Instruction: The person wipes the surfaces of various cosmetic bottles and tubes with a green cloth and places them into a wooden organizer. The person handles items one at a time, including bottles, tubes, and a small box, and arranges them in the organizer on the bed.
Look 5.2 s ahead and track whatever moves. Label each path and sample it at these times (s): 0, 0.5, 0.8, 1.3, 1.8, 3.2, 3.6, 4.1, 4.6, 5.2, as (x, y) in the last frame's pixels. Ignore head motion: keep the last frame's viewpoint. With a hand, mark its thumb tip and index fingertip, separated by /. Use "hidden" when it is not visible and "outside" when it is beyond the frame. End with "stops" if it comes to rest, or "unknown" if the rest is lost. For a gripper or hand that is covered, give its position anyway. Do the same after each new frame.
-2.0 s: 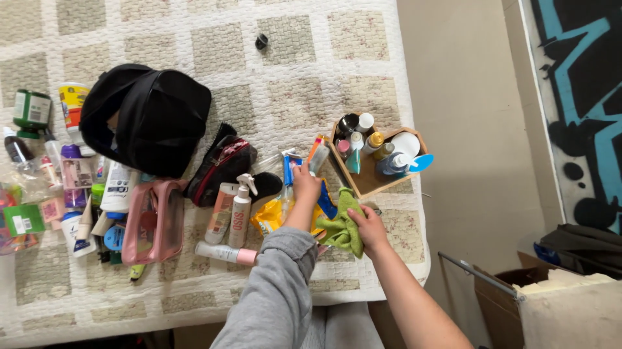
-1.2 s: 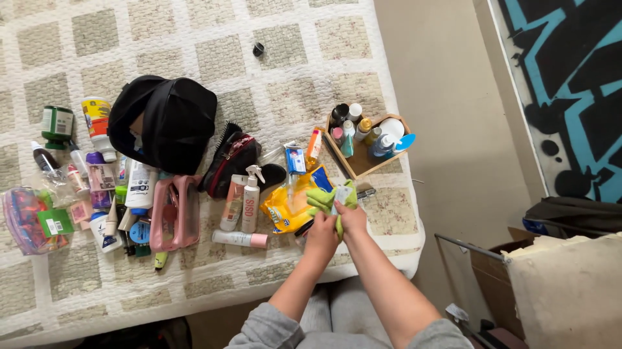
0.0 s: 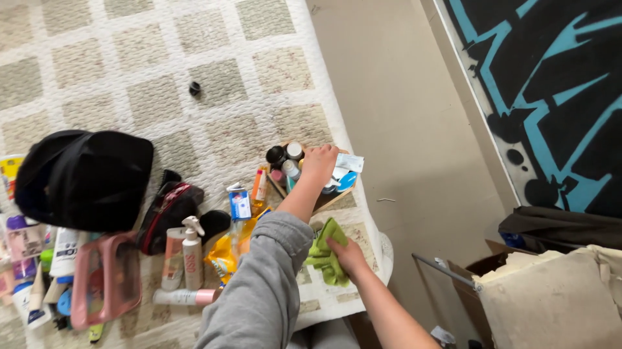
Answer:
green cloth: (327, 252) (326, 248) (324, 247) (305, 237) (305, 232) (237, 273) (259, 262) (256, 287) (223, 241) (208, 259)
orange bottle with gold cap: (259, 187) (259, 187) (259, 187) (259, 187) (260, 179) (201, 330) (210, 301) (210, 284) (198, 298) (189, 298)
left hand: (330, 158)/(333, 156) (325, 156)/(334, 155) (312, 145)/(322, 134) (261, 197)/(255, 190) (275, 187)/(262, 177) (233, 294)/(243, 279) (249, 270)/(233, 244) (252, 252)/(235, 230) (236, 274)/(244, 247) (227, 269)/(237, 242)
right hand: (317, 239)/(326, 241) (318, 236)/(327, 239) (316, 235)/(325, 235) (306, 231)/(307, 226) (307, 232)/(307, 220) (217, 280)/(235, 252) (249, 239)/(254, 235) (231, 274)/(245, 266) (209, 274)/(250, 225) (210, 258)/(229, 244)

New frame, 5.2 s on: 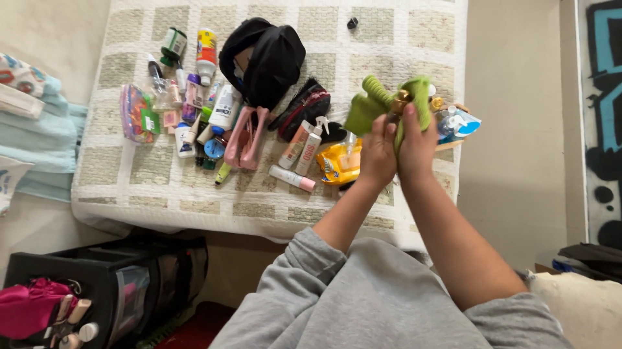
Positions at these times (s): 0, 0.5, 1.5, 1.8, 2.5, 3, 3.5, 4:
green cloth: (389, 107) (360, 145) (411, 187) (409, 172) (408, 184) (390, 181) (386, 182) (367, 152)
orange bottle with gold cap: (397, 109) (381, 94) (422, 129) (427, 129) (430, 118) stops
left hand: (395, 122)/(397, 113) (401, 106)/(378, 89) (420, 144)/(420, 124) (415, 140)/(421, 127) (420, 140)/(421, 119) (367, 176)/(363, 171) (349, 164)/(340, 158) (357, 179)/(358, 166)
right hand: (401, 100)/(404, 104) (381, 134)/(386, 130) (412, 178)/(417, 159) (404, 162)/(415, 141) (405, 160)/(407, 145) (388, 168)/(394, 169) (383, 167)/(389, 167) (376, 142)/(364, 147)

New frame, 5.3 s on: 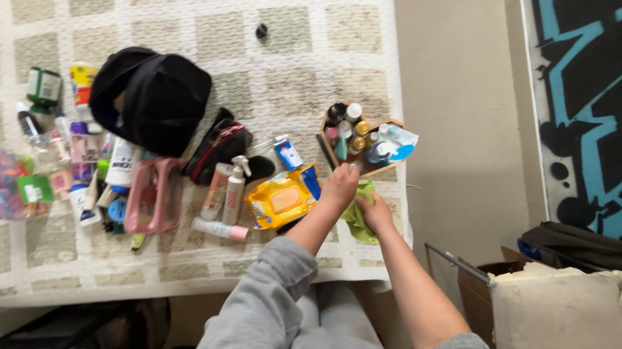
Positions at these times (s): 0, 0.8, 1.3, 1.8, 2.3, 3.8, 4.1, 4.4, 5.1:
green cloth: (360, 215) (363, 217) (362, 216) (361, 220) (318, 191) (274, 195) (280, 210) (284, 221) (310, 235)
small slim clear bottle: (355, 169) hidden hidden hidden (365, 156) hidden hidden hidden hidden
clear spray bottle with white top: (266, 144) (266, 144) (266, 144) (266, 144) (266, 144) (279, 229) (282, 244) (287, 264) hidden
left hand: (350, 174)/(352, 173) (365, 159)/(368, 155) (364, 157)/(368, 150) (366, 156)/(369, 144) (286, 168)/(286, 163) (287, 248)/(279, 221) (294, 249)/(284, 223) (304, 249)/(308, 227) (329, 282)/(319, 284)
right hand: (357, 197)/(367, 192) (357, 197)/(364, 188) (354, 198)/(362, 189) (355, 203)/(361, 193) (316, 185)/(321, 177) (323, 199)/(297, 188) (278, 210)/(294, 201) (304, 217)/(302, 201) (331, 216)/(339, 186)

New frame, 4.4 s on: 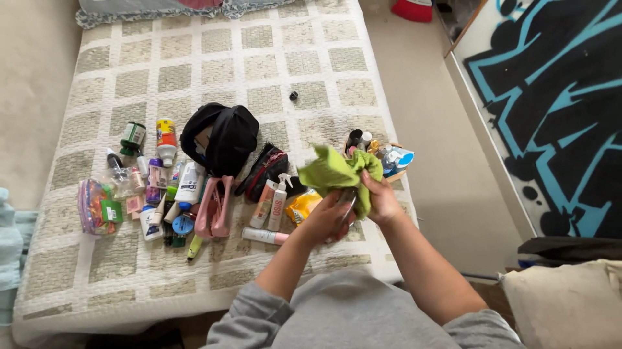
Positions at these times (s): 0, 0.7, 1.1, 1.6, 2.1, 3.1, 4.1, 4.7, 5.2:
green cloth: (342, 174) (360, 180) (370, 173) (367, 165) (372, 157) (377, 156) (364, 153) (370, 150) (372, 150)
clear spray bottle with white top: (346, 203) hidden hidden hidden hidden (371, 170) hidden (371, 174) (377, 172)
left hand: (352, 204)/(351, 196) (374, 222)/(367, 225) (389, 216)/(369, 207) (371, 202)/(362, 196) (371, 195)/(360, 189) (375, 186)/(358, 177) (362, 181)/(353, 171) (369, 185)/(356, 176) (375, 189)/(363, 185)
right hand: (358, 163)/(351, 163) (376, 155)/(375, 149) (381, 155)/(380, 155) (380, 147)/(381, 147) (384, 138)/(383, 139) (396, 128)/(370, 145) (377, 143)/(377, 144) (377, 149)/(375, 143) (404, 137)/(384, 134)

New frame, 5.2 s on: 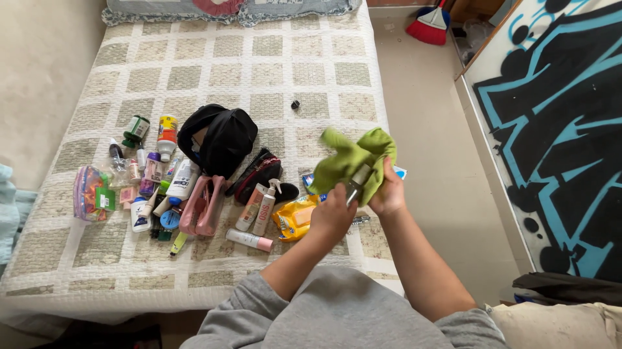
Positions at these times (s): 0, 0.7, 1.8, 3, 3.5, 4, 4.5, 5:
green cloth: (354, 162) (367, 167) (338, 173) (363, 216) (361, 227) (365, 240) (352, 221) (343, 225)
clear spray bottle with white top: (356, 184) (357, 195) (331, 160) (336, 195) (357, 196) (361, 189) (364, 181) (364, 181)
left hand: (355, 201)/(344, 196) (345, 206)/(341, 196) (344, 193)/(325, 159) (345, 201)/(337, 189) (358, 201)/(359, 193) (359, 193)/(362, 182) (329, 230)/(328, 219) (324, 190)/(304, 180)
right hand: (386, 152)/(367, 147) (386, 145)/(381, 146) (332, 188)/(332, 178) (349, 212)/(360, 219) (353, 219)/(357, 197) (351, 218)/(354, 201) (346, 225)/(350, 218) (343, 221)/(347, 215)

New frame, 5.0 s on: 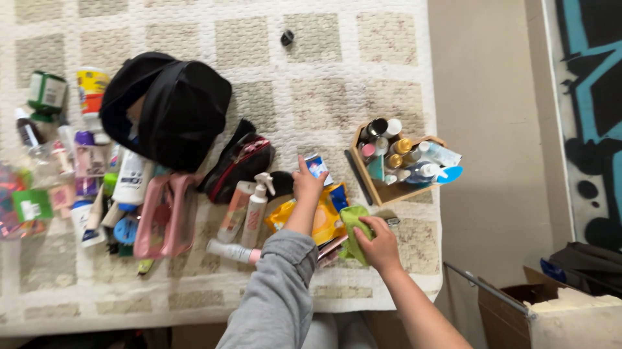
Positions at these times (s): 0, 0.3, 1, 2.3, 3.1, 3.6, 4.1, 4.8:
green cloth: (354, 233) (354, 227) (335, 264) (350, 284) (337, 282) (334, 283) (336, 274) (339, 288)
small blue and white box: (318, 169) (310, 166) (333, 314) outside outside outside outside outside
left hand: (327, 173)/(300, 157) (325, 178)/(295, 160) (325, 226)/(331, 207) (347, 263)/(322, 223) (324, 260)/(315, 222) (315, 241)/(315, 222) (319, 243)/(325, 221) (314, 259)/(322, 231)
right hand: (354, 229)/(359, 218) (357, 219)/(361, 209) (345, 228)/(343, 203) (350, 245)/(332, 233) (340, 251)/(331, 236) (334, 261)/(330, 240) (324, 274)/(320, 254) (331, 273)/(318, 254)

